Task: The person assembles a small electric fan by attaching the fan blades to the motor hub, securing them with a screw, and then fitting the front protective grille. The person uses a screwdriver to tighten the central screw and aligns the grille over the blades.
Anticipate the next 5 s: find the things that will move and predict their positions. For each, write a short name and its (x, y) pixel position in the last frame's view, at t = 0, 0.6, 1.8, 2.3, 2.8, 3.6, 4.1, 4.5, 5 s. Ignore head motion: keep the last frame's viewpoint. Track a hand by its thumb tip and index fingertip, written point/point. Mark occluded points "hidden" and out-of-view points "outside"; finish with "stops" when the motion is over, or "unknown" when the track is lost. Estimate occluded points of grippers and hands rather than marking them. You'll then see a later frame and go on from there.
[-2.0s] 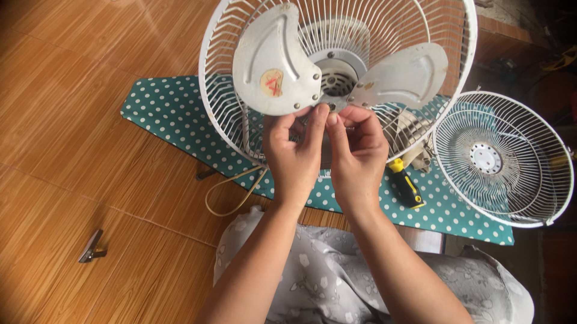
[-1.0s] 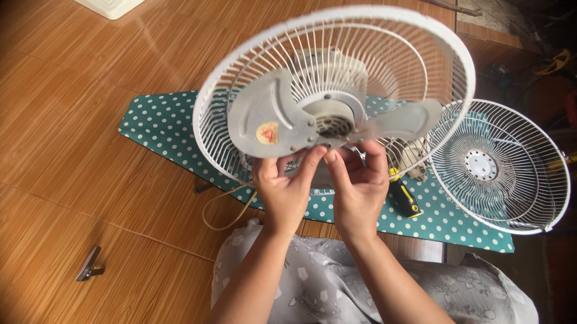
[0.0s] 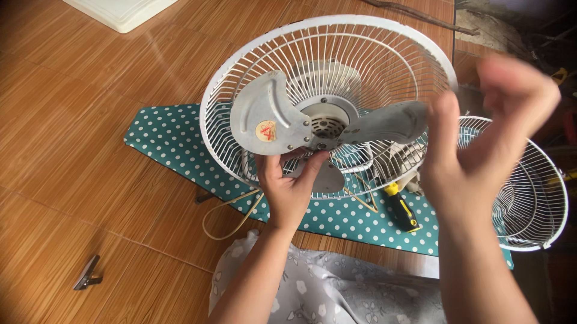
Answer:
gray metal three-blade fan propeller: (321, 146) (321, 155) (325, 159) (325, 163) (321, 160) (318, 163) stops
fan motor head with white rear grille: (326, 111) (326, 125) (328, 133) (332, 132) (333, 128) (324, 127) stops
left hand: (323, 154)/(297, 133) (326, 161)/(300, 148) (328, 170)/(298, 153) (332, 170)/(302, 154) (332, 167)/(303, 152) (329, 168)/(311, 154) (320, 166)/(315, 157) (319, 168)/(317, 161) (319, 167)/(318, 163)
right hand: (435, 109)/(483, 80) (423, 71)/(414, 58) (375, 202)/(374, 194) (410, 221)/(404, 205) (340, 154)/(331, 136) (332, 156)/(335, 151) (330, 153)/(332, 150) (329, 156)/(331, 148) (326, 146)/(326, 139)

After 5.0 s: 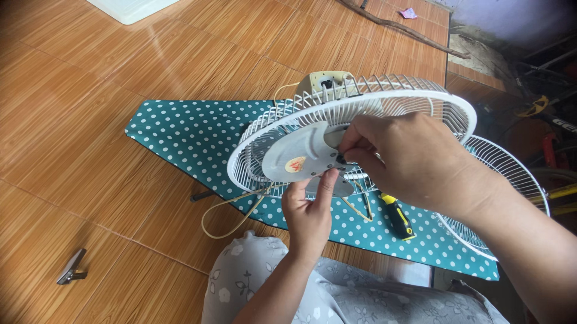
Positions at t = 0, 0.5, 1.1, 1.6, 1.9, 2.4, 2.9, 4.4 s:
gray metal three-blade fan propeller: (332, 165) (331, 179) (338, 204) (335, 214) (336, 213) (339, 210) (335, 199) (333, 195)
fan motor head with white rear grille: (344, 133) (339, 144) (339, 158) stops
small metal screw: (340, 157) (341, 165) (346, 201) (345, 211) (346, 212) (350, 208) (351, 197) (347, 190)
left hand: (335, 172)/(333, 168) (335, 190)/(330, 179) (335, 215)/(336, 208) (336, 218)/(337, 212) (336, 218)/(335, 212) (338, 217)/(337, 212) (332, 209)/(329, 201) (334, 206)/(327, 193)
right hand: (350, 152)/(350, 146) (352, 163)/(348, 151) (346, 200)/(345, 192) (345, 216)/(345, 204) (343, 218)/(341, 205) (349, 212)/(350, 201) (353, 210)/(346, 193) (350, 198)/(346, 184)

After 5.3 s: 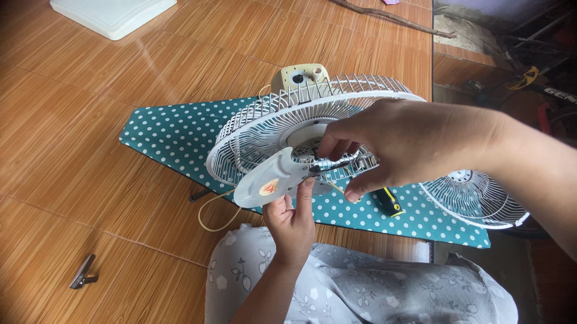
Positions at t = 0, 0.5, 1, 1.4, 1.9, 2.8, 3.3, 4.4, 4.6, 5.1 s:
gray metal three-blade fan propeller: (311, 174) (316, 172) (333, 186) (337, 188) (335, 181) (338, 129) (323, 147) (308, 147) stops
fan motor head with white rear grille: (314, 133) (317, 143) (318, 138) (316, 130) (310, 122) (309, 89) (304, 105) (311, 110) (310, 105) (310, 105)
left hand: (310, 182)/(306, 172) (314, 179)/(313, 175) (331, 195)/(319, 159) (321, 163)/(315, 155) (315, 150)/(315, 142) (321, 125)/(317, 111) (307, 135)/(306, 123) (281, 162)/(286, 152) (296, 169)/(297, 155) (305, 153)/(300, 136)
right hand: (339, 197)/(321, 153) (340, 178)/(336, 162) (356, 187)/(344, 168) (364, 186)/(356, 171) (367, 182)/(353, 166) (354, 118)/(357, 113) (340, 148)/(339, 135) (330, 148)/(328, 136) (327, 147)/(330, 136) (328, 145)/(328, 131)

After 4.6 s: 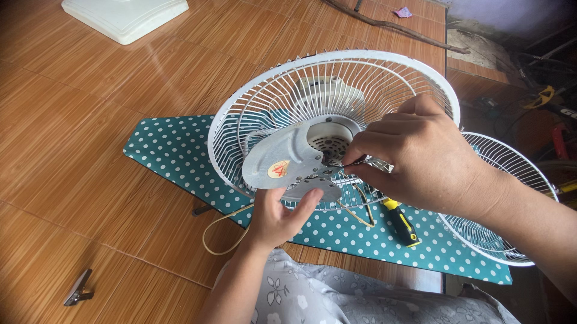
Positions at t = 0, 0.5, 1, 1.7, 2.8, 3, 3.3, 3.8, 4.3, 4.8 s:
gray metal three-blade fan propeller: (326, 171) (325, 169) (328, 167) (330, 165) (332, 156) (332, 154) (331, 157) stops
black and yellow screwdriver: (399, 221) (399, 221) (399, 221) (399, 221) (399, 221) (399, 221) (399, 221) (406, 220) outside (418, 130)
left hand: (314, 194)/(314, 179) (324, 177)/(319, 159) (328, 176)/(321, 161) (330, 175)/(326, 163) (332, 163)/(297, 148) (332, 163)/(284, 142) (330, 165)/(297, 147) (329, 166)/(297, 145) (331, 167)/(300, 147) (330, 166)/(293, 143)
right hand: (350, 176)/(354, 164) (351, 174)/(351, 159) (353, 173)/(350, 157) (356, 165)/(368, 146) (355, 156)/(366, 136) (355, 153)/(361, 119) (393, 190)/(421, 168) (403, 232)/(414, 214) (535, 182)/(527, 154) (453, 103)/(410, 74)

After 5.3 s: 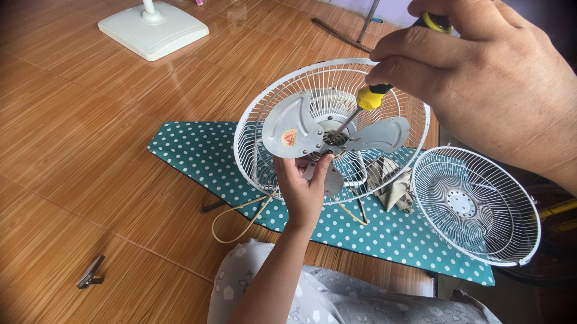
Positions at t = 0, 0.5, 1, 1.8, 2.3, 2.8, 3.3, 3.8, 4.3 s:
black and yellow screwdriver: (379, 89) (373, 86) (372, 73) (365, 68) (390, 60) (419, 67) (410, 74) (409, 69) (413, 72)
right hand: (415, 86)/(383, 70) (407, 83)/(376, 67) (381, 64)/(378, 24) (357, 26)/outside (372, 27)/(367, 2) (411, 12)/outside (386, 27)/outside (392, 21)/outside (385, 25)/outside

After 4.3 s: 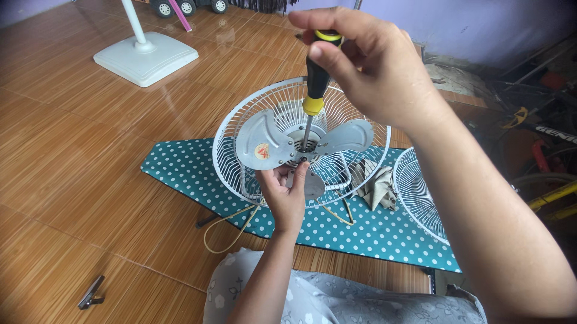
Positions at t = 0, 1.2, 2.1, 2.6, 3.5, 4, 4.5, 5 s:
black and yellow screwdriver: (316, 87) (318, 91) (314, 85) (332, 86) (321, 86) (323, 84) (389, 210) (329, 211)
left hand: (306, 166)/(277, 152) (307, 165)/(278, 151) (306, 164)/(275, 150) (305, 164)/(275, 149) (308, 163)/(280, 151) (306, 162)/(277, 150) (291, 168)/(277, 153) (288, 160)/(293, 155)
right hand: (316, 46)/(300, 14) (306, 43)/(300, 25) (304, 44)/(291, 16) (334, 41)/(331, 14) (314, 38)/(317, 15) (319, 36)/(337, 17) (368, 153)/(369, 154) (305, 166)/(311, 164)

